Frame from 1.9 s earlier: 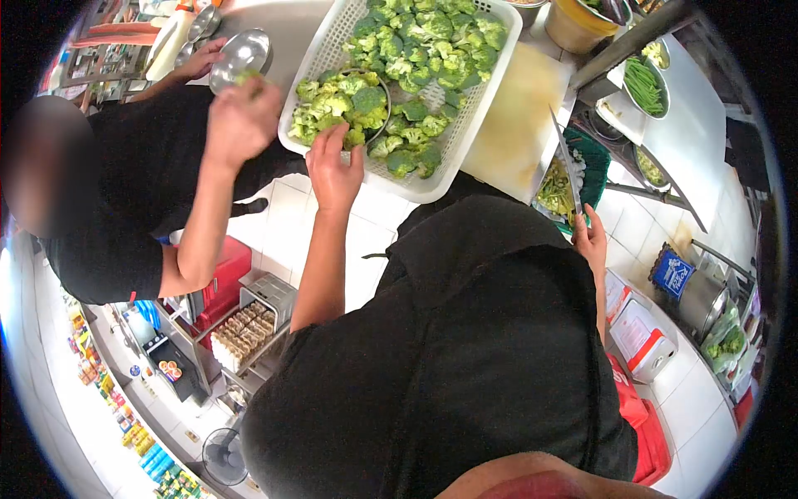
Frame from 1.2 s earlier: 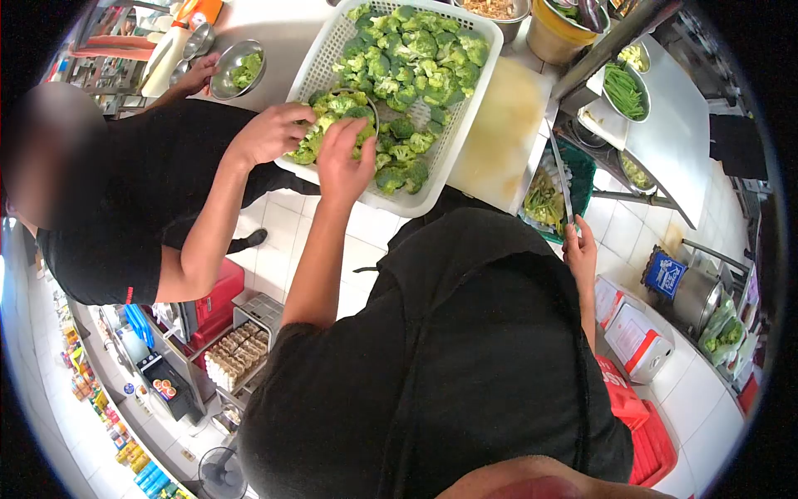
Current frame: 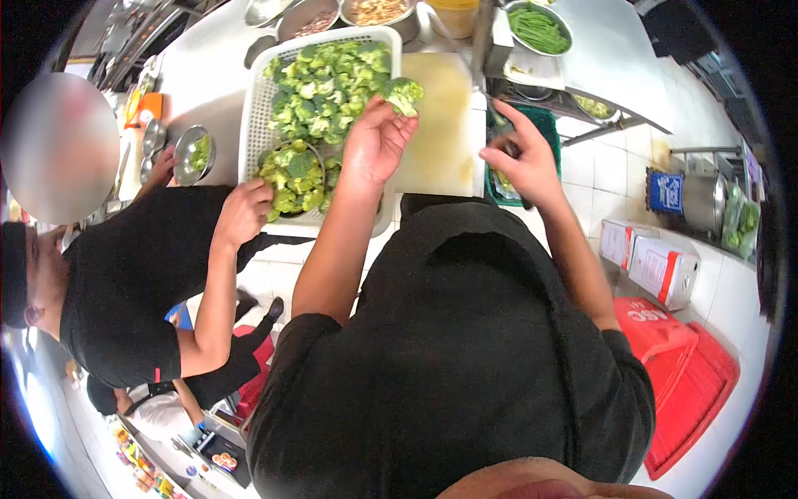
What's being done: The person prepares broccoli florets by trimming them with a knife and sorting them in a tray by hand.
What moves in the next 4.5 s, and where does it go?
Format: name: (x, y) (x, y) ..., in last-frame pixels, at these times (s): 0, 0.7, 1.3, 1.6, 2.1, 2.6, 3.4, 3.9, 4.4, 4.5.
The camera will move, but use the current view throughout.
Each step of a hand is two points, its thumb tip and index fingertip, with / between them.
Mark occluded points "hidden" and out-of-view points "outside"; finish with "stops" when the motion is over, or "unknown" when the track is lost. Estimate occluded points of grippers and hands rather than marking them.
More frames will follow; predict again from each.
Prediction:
large knife with black handle: (491, 110) (477, 73) (476, 95) (442, 115) (440, 121) (463, 100) (538, 126) (468, 126) (391, 152) (386, 153)
large broccoli floret: (401, 95) (458, 133) (466, 123) (476, 126) (477, 130) (479, 148) (415, 137) (360, 158) (403, 165) (402, 165)
left hand: (389, 104)/(386, 98) (463, 143)/(465, 125) (464, 130)/(463, 114) (469, 139)/(469, 129) (469, 147)/(471, 141) (484, 152)/(487, 135) (405, 151)/(406, 125) (333, 163)/(356, 155) (377, 168)/(399, 155) (386, 175)/(398, 155)
right hand: (483, 155)/(496, 107) (496, 140)/(507, 99) (511, 162)/(516, 132) (491, 184)/(505, 134) (486, 182)/(498, 134) (496, 158)/(502, 136) (546, 161)/(566, 140) (490, 156)/(472, 137) (422, 170)/(405, 149) (421, 174)/(406, 151)

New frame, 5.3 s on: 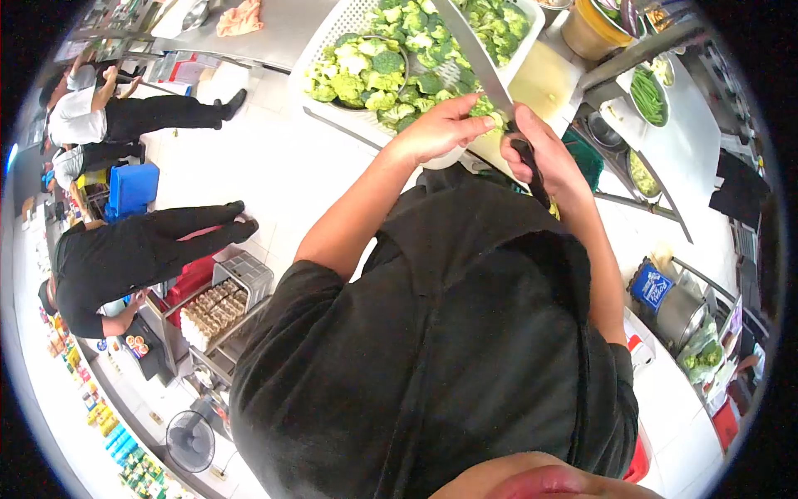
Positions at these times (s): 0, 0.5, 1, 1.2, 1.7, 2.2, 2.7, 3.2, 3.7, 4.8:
large knife with black handle: (495, 87) (487, 79) (436, 83) (507, 76) (580, 126) (596, 165) (608, 129) (557, 65) (573, 70) (602, 163)
large broccoli floret: (484, 116) (465, 104) (435, 122) (434, 127) (443, 132) stops
broccoli floret: hidden hidden hidden hidden hidden (517, 20) (534, 29) (570, 94) (568, 112) hidden
left hand: (494, 121)/(499, 106) (462, 107)/(464, 85) (431, 122)/(434, 94) (417, 136)/(432, 108) (466, 34)/(467, 14) (507, 11)/(529, 8) (528, 28)/(525, 19) (558, 97)/(562, 90) (567, 112)/(568, 104) (456, 50)/(450, 35)
right hand: (521, 106)/(498, 119) (508, 77)/(505, 134) (471, 90)/(460, 118) (533, 104)/(509, 109) (591, 157)/(564, 169) (600, 200)/(580, 192) (614, 146)/(604, 122) (581, 125)/(584, 98) (585, 128)/(583, 114) (599, 190)/(598, 185)

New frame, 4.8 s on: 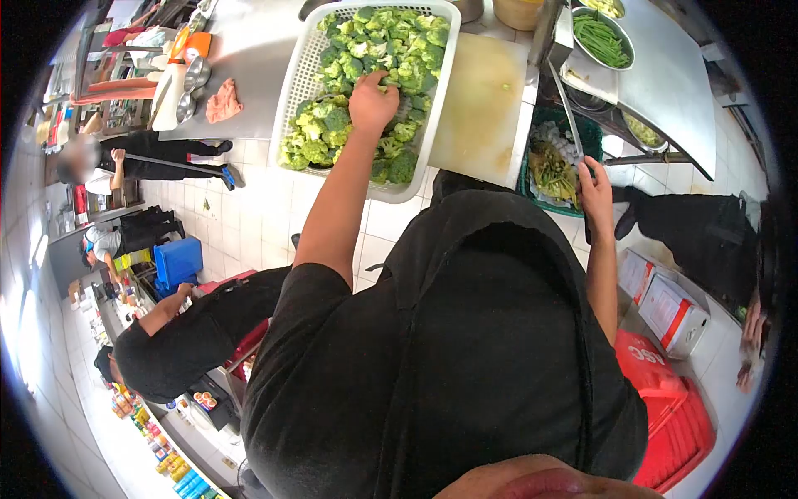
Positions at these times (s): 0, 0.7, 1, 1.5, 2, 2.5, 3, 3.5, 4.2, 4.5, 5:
large knife with black handle: (575, 135) (415, 101) (404, 103) (465, 74) (566, 144) (509, 141) (525, 176) (551, 203) (467, 115) (344, 150) (344, 150)
broccoli floret: (388, 85) (457, 102) (454, 113) (448, 111) (355, 164) hidden hidden hidden hidden hidden hidden
left hand: (392, 84)/(382, 72) (444, 108)/(453, 93) (442, 112)/(450, 101) (450, 114)/(452, 102) (363, 164)/(358, 148) (366, 166)/(361, 152) (363, 165)/(361, 153) (363, 166)/(364, 154) (356, 169)/(351, 157) (352, 173)/(349, 162) (346, 177)/(339, 165)
right hand: (580, 165)/(581, 159) (465, 142)/(468, 97) (458, 141)/(454, 100) (488, 116)/(488, 93) (574, 165)/(576, 168) (519, 150)/(513, 155) (531, 195)/(525, 198) (552, 212)/(543, 217) (468, 140)/(486, 130) outside unknown

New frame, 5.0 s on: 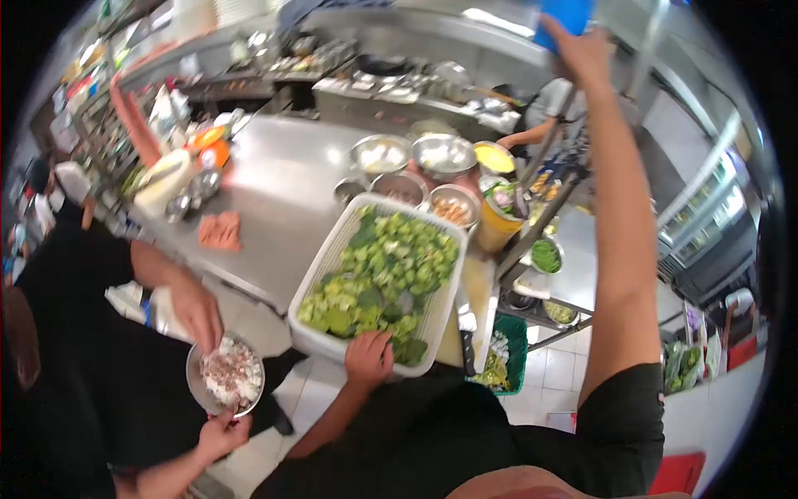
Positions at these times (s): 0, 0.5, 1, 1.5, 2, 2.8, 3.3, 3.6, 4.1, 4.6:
blue plastic cup: (564, 21) (578, 46) (526, 274) (492, 322) (493, 337) (509, 348) (524, 331) (540, 333) (552, 351) (545, 349)
left hand: (388, 346)/(388, 334) (389, 346)/(388, 333) (353, 275)/(362, 254) (315, 338)/(399, 318) (329, 385)/(329, 373) (299, 418)/(298, 407) (297, 424)/(297, 413) (297, 426)/(297, 414) (296, 432)/(297, 420) (281, 424)/(283, 412)
right hand: (544, 19)/(581, 37) (569, 28)/(580, 31) (496, 318)/(524, 264) (460, 358)/(477, 317) (485, 320)/(463, 303) (479, 319)/(488, 263) (516, 312)/(534, 265) (545, 324)/(557, 276) (550, 342)/(566, 295) (539, 344)/(552, 295)

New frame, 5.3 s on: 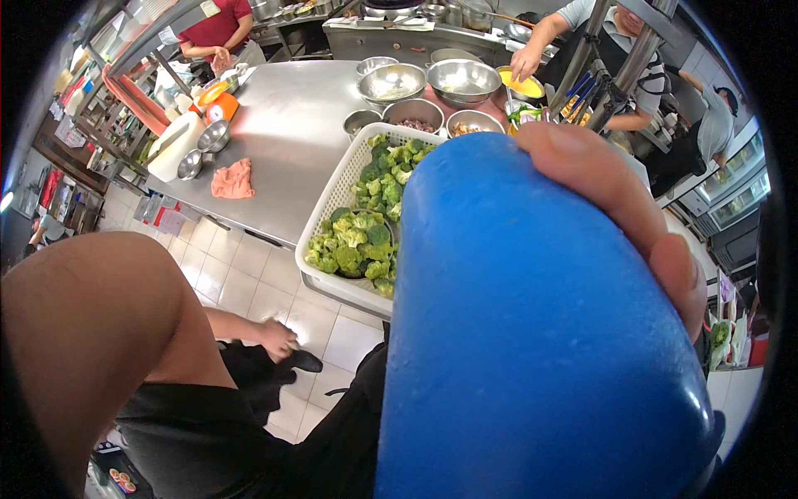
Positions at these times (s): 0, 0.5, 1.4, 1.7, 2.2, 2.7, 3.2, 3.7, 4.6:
large knife with black handle: (479, 265) (479, 265) (479, 265) (479, 265) (479, 265) (489, 251) (497, 252) (495, 262) (526, 239)
blue plastic cup: (536, 331) (535, 343) (629, 45) hidden hidden hidden hidden hidden hidden
left hand: (287, 354)/(291, 341) (325, 422)/(337, 409) (322, 424)/(347, 404) (120, 316)/(125, 208) (362, 204)/(358, 190) (394, 201)/(390, 185) (399, 209)/(404, 201) (401, 208)/(402, 204) (395, 189)/(392, 187)
right hand: (523, 329)/(544, 254) (521, 340)/(556, 258) (613, 69)/(629, 37) (631, 22)/(645, 27) (616, 34)/(632, 41) (492, 259)/(506, 252) (495, 284)/(501, 275) (493, 291)/(500, 283) (520, 271)/(517, 253)

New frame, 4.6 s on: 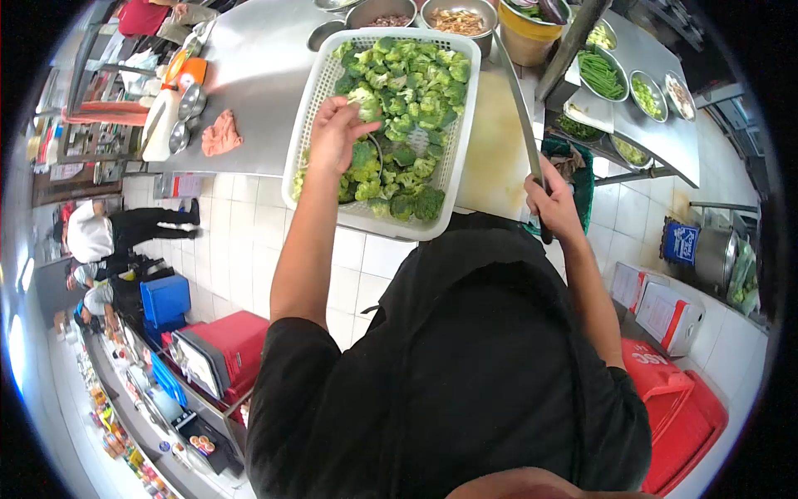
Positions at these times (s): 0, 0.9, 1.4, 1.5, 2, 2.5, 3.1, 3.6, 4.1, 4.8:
large knife with black handle: (530, 140) (470, 137) (496, 146) (498, 146) (506, 119) (579, 149) (590, 183) (589, 180) (577, 163) (488, 122)
broccoli floret: (364, 104) (511, 144) (526, 153) (528, 153) (514, 157) (410, 176) (356, 202) (357, 199) hidden hidden
broccoli floret: hidden hidden hidden hidden hidden hidden hidden hidden (419, 113) (471, 141)
left hand: (355, 105)/(351, 104) (504, 158)/(499, 135) (520, 169)/(518, 147) (520, 169)/(519, 148) (519, 164)/(515, 149) (411, 182)/(406, 162) (358, 209)/(352, 192) (364, 205)/(352, 185) (433, 114)/(413, 101) (493, 143)/(490, 132)
right hand: (529, 179)/(525, 155) (519, 191)/(526, 145) (535, 194)/(542, 152) (537, 194)/(544, 154) (534, 168)/(539, 150) (588, 183)/(594, 184) (595, 207)/(597, 201) (594, 207)/(597, 198) (580, 193)/(581, 182) (532, 173)/(532, 135)

